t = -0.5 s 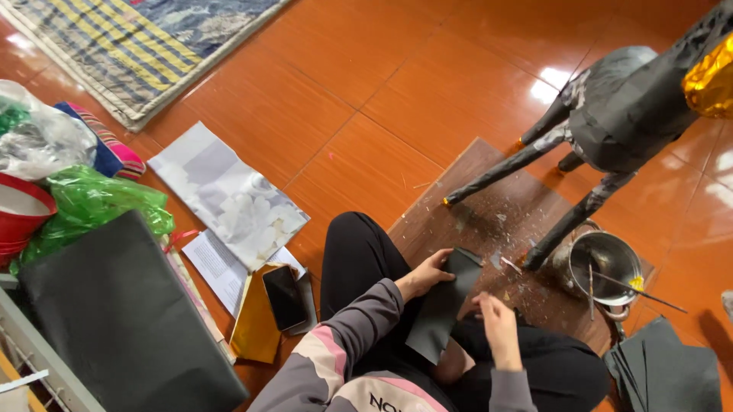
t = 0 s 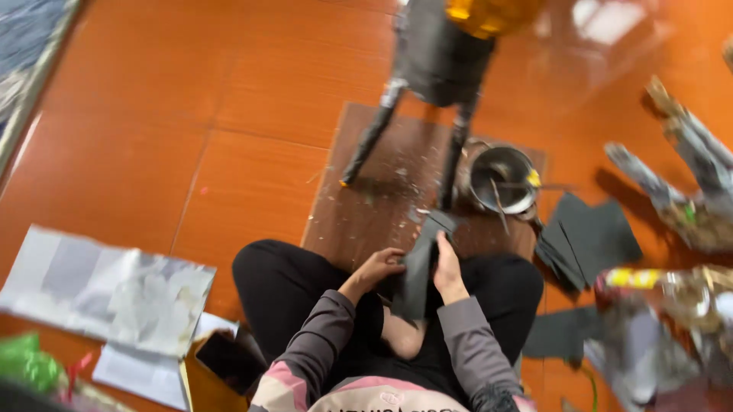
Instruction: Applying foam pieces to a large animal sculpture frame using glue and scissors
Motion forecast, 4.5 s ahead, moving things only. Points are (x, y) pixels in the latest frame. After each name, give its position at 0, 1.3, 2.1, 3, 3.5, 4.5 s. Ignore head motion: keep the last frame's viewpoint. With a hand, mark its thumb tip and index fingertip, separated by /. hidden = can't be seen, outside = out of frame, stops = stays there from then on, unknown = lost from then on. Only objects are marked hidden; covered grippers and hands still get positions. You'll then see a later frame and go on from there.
dark gray foam strip: (417, 272) (392, 246) (391, 259) (377, 255) (385, 251) (391, 243)
wooden glue applicator stick: (499, 206) (484, 210) (483, 220) (470, 219) (458, 231) (434, 255)
left hand: (408, 267)/(407, 251) (379, 253)/(373, 246) (376, 263)/(375, 254) (364, 263)/(366, 257) (379, 259)/(374, 249) (392, 277)/(394, 268)
right hand: (435, 229)/(435, 226) (487, 241)/(485, 231) (480, 251)/(475, 246) (468, 248)/(465, 242) (446, 282)/(442, 275) (448, 294)/(443, 278)

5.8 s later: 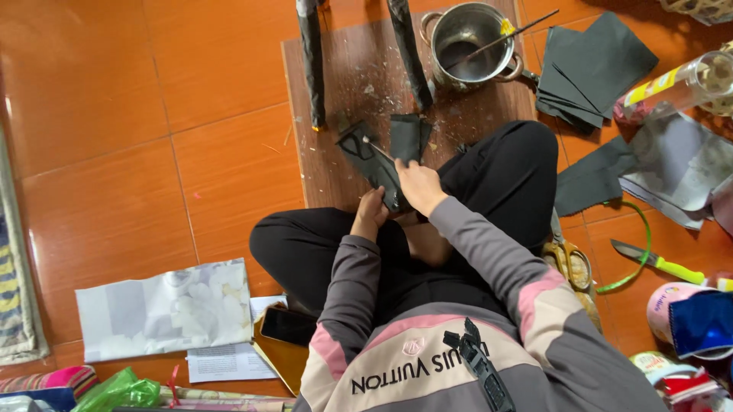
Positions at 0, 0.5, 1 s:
wooden glue applicator stick: (384, 154) (365, 156) (397, 164)
right hand: (406, 176)/(398, 165) (394, 175)/(379, 166) (427, 183)/(411, 169)

